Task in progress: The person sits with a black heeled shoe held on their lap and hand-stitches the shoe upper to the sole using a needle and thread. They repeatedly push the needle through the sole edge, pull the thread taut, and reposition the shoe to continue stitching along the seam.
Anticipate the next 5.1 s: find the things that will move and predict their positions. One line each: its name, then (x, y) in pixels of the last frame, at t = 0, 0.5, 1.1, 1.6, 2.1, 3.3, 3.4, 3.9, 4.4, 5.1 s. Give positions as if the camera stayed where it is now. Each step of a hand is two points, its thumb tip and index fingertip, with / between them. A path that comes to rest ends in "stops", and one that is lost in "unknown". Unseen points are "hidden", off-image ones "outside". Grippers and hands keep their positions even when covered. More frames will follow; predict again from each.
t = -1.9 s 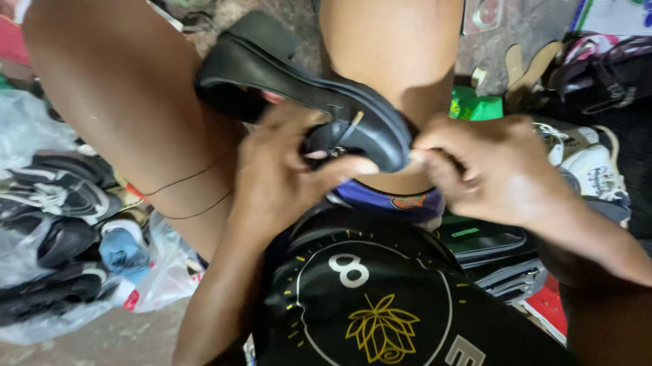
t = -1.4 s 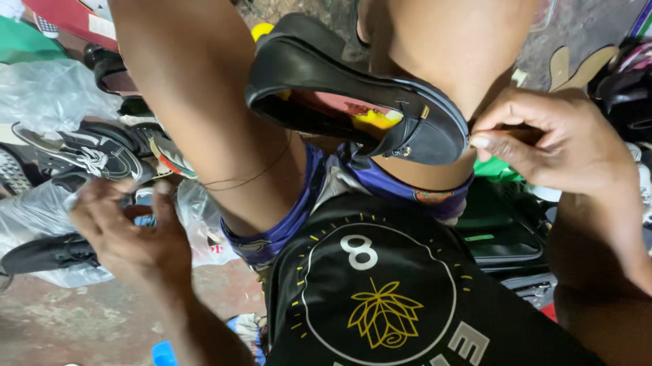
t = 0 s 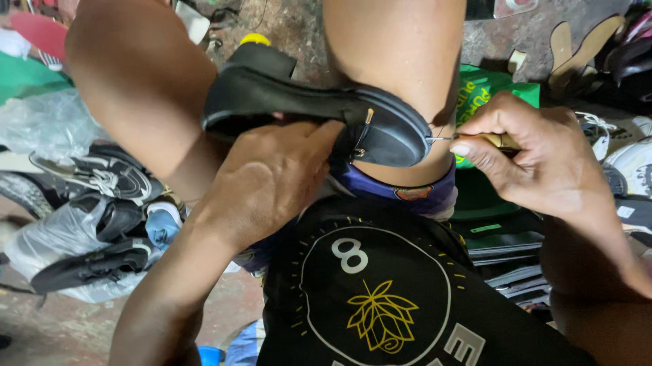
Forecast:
wooden-handled stitching needle (awl): (479, 140) (428, 150) (418, 150) (434, 144) (422, 145) (451, 155) (451, 158) (464, 155) (456, 154) (445, 152)
black sewing thread: (440, 130) hidden hidden hidden hidden (243, 178) (229, 181) (227, 183) (230, 179) (212, 174)
left hand: (323, 164)/(337, 128) (318, 154)/(359, 126) (308, 161)/(324, 151) (310, 162)/(323, 148) (312, 157)/(330, 145) (400, 154)/(417, 109) (391, 162)/(428, 94) (426, 182)/(442, 81) (433, 189)/(440, 72) (276, 172)/(253, 181)
right hand: (457, 146)/(471, 136) (419, 152)/(433, 148) (416, 161)/(432, 148) (437, 158)/(457, 138) (437, 161)/(457, 141) (417, 177)/(430, 137) (417, 176)/(419, 166) (421, 134)/(421, 139) (585, 55)/(589, 16) (395, 188)/(416, 118)

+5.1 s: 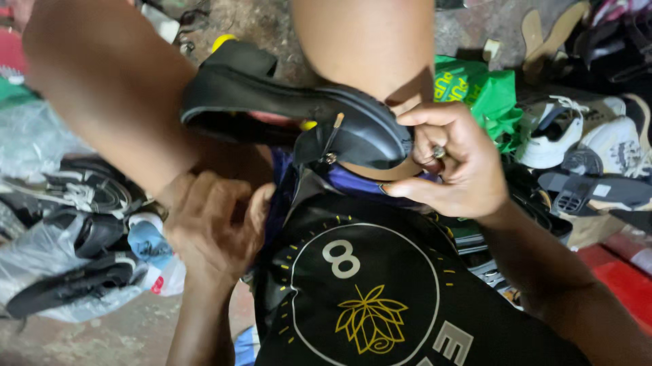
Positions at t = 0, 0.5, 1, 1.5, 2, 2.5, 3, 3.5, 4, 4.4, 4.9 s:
black heeled shoe: (295, 104) (298, 102) (289, 100) (290, 99) (292, 102) (293, 105) (265, 89) (289, 101) (296, 108) (294, 109) (290, 105)
wooden-handled stitching needle (awl): (438, 151) (435, 143) (427, 138) (450, 151) (449, 147) (443, 153) (392, 134) (432, 97) (434, 165) (428, 172) (400, 152)
black sewing thread: (197, 185) (192, 181) (161, 190) (153, 191) (164, 189) (167, 189) (157, 202) (187, 178) stops
left hand: (264, 180)/(239, 191) (73, 200)/(70, 227) (268, 166)/(283, 136) (286, 149)/(248, 161) (270, 147)/(251, 164) (308, 150)/(290, 150) (293, 142)/(253, 162) (316, 153)/(315, 136) (352, 172)/(350, 156) (354, 175)/(353, 158) (365, 180)/(353, 146)
right hand: (388, 190)/(406, 118) (382, 167)/(407, 112) (380, 164)/(400, 110) (406, 190)/(408, 105) (398, 168)/(413, 141) (413, 151)/(427, 158) (349, 112)/(380, 127) (430, 46)/(418, 78) (432, 167)/(421, 151) (430, 173)/(403, 153) (437, 163)/(403, 147)

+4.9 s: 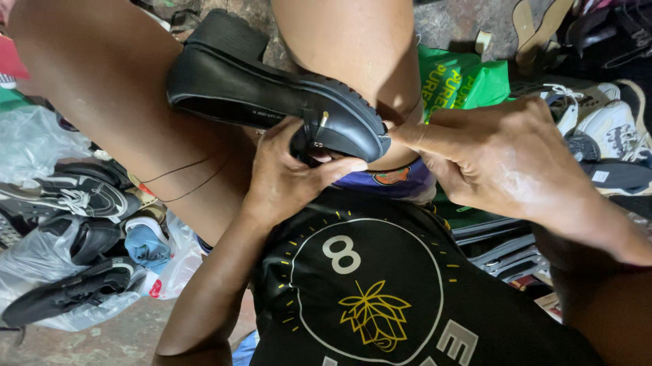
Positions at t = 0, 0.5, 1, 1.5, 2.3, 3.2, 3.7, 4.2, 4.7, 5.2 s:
black heeled shoe: (280, 91) (269, 87) (288, 91) (296, 82) (291, 93) (280, 90) (276, 92) (276, 93) (284, 93) (287, 95)
wooden-handled stitching needle (awl): (391, 136) (389, 134) (436, 118) (447, 98) (452, 119) (447, 122) (393, 138) (389, 139) (406, 127) (482, 92)
black sewing thread: (181, 169) (181, 169) (208, 169) (181, 194) (409, 114) (163, 199) (164, 199) (162, 199) (159, 198) (174, 197)
left hand: (358, 165)/(344, 132) (354, 154)/(343, 128) (160, 189)/(177, 200) (226, 140)/(218, 138) (253, 149)/(252, 138) (283, 132)/(290, 115) (292, 139)/(309, 122) (284, 150)/(302, 138) (296, 142)/(319, 125) (299, 139)/(314, 121)
right hand: (428, 146)/(393, 130) (406, 129)/(400, 137) (414, 126)/(413, 121) (425, 116)/(424, 109) (432, 129)/(438, 118) (422, 131)/(427, 117) (395, 146)/(402, 136) (393, 151)/(403, 132) (425, 150)/(423, 117) (436, 125)/(507, 98)

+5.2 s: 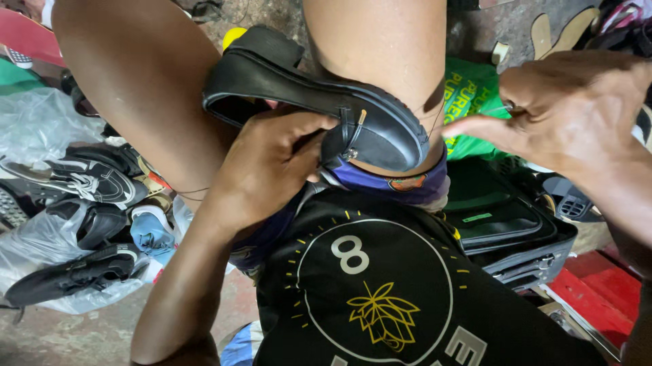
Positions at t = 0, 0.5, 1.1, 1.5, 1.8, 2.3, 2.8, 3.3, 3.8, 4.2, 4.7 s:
wooden-handled stitching needle (awl): (507, 108) (516, 128) (498, 144) (455, 148) (459, 151) (468, 158) (479, 166) (440, 151) (443, 145) (439, 147) (472, 171)
black sewing thread: (194, 191) (215, 186) (241, 183) (227, 186) (232, 186) (233, 183) (221, 183) (205, 174) (197, 169) (165, 178) (171, 177)
left hand: (322, 143)/(338, 126) (439, 177)/(436, 145) (410, 160)/(457, 89) (436, 188)/(451, 66) (449, 191)/(471, 56) (461, 197)/(463, 63) (399, 175)/(401, 127) (251, 161)/(219, 207) (103, 163)/(90, 177) (273, 160)/(286, 143) (311, 147)/(269, 157)
right hand: (458, 137)/(532, 116) (462, 157)/(530, 134) (461, 166)/(460, 159) (433, 159)/(435, 150) (557, 48)/(552, 47) (518, 94)/(519, 74) (460, 182)/(468, 133) (384, 181)/(410, 124) (391, 175)/(413, 118) (389, 178)/(409, 122) (434, 210)/(423, 125)

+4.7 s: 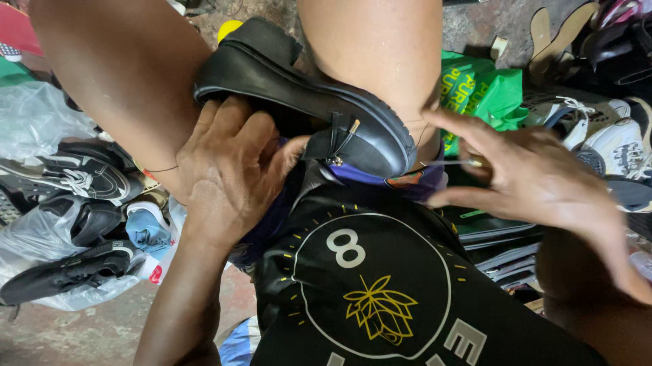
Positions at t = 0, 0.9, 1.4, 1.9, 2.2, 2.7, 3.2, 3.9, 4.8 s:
black heeled shoe: (306, 95) (303, 94) (287, 81) (305, 97) (304, 104) (303, 103) (297, 97) (304, 104) (325, 88)
wooden-handled stitching needle (awl): (471, 163) (421, 134) (388, 115) (530, 77) (461, 160) (418, 173) (408, 156) (440, 158) (467, 131)
black sewing thread: (163, 169) (177, 159) (168, 169) (192, 165) (192, 165) (192, 165) (192, 165) (172, 169) hidden
left hand: (307, 138)/(263, 149) (328, 141)/(318, 131) (317, 137)/(286, 153) (366, 163)/(355, 157) (358, 176)/(353, 168) (356, 176)/(357, 161) (372, 181)/(356, 145) (294, 177)/(279, 164) (229, 205)/(235, 205)
right hand: (432, 202)/(421, 116) (446, 147)/(446, 164) (366, 117)/(403, 140) (557, 47)/(500, 61) (472, 165)/(452, 147) (440, 180)/(417, 158) (452, 174)/(422, 153) (422, 160)/(426, 156) (449, 141)/(441, 136)

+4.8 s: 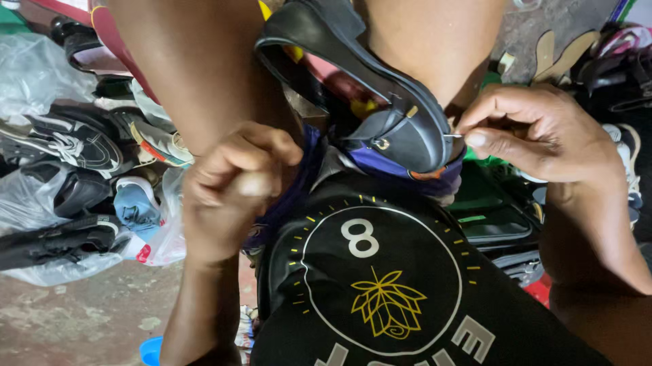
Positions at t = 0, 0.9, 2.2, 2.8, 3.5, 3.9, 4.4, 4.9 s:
black heeled shoe: (357, 76) (338, 88) (334, 88) (341, 79) (346, 81) (374, 65) (354, 72) (377, 58)
wooden-handled stitching needle (awl): (489, 132) (433, 154) (423, 151) (463, 149) (517, 147) (466, 151) (464, 146) (507, 143)
black sewing thread: hidden (216, 151) (206, 148) (212, 150) (253, 153) (263, 149) (256, 150) (267, 140)
left hand: (272, 172)/(274, 174) (354, 134)/(369, 130) (356, 132)/(370, 128) (363, 127)/(370, 123) (461, 162)/(481, 131) (442, 131)/(461, 84) (468, 190)/(483, 62) (506, 185)/(524, 42)
right hand: (471, 140)/(464, 135) (445, 163)/(448, 155) (434, 166)/(442, 155) (450, 151)/(504, 139) (478, 157)/(530, 151) (439, 176)/(439, 156) (448, 159)/(451, 153) outside

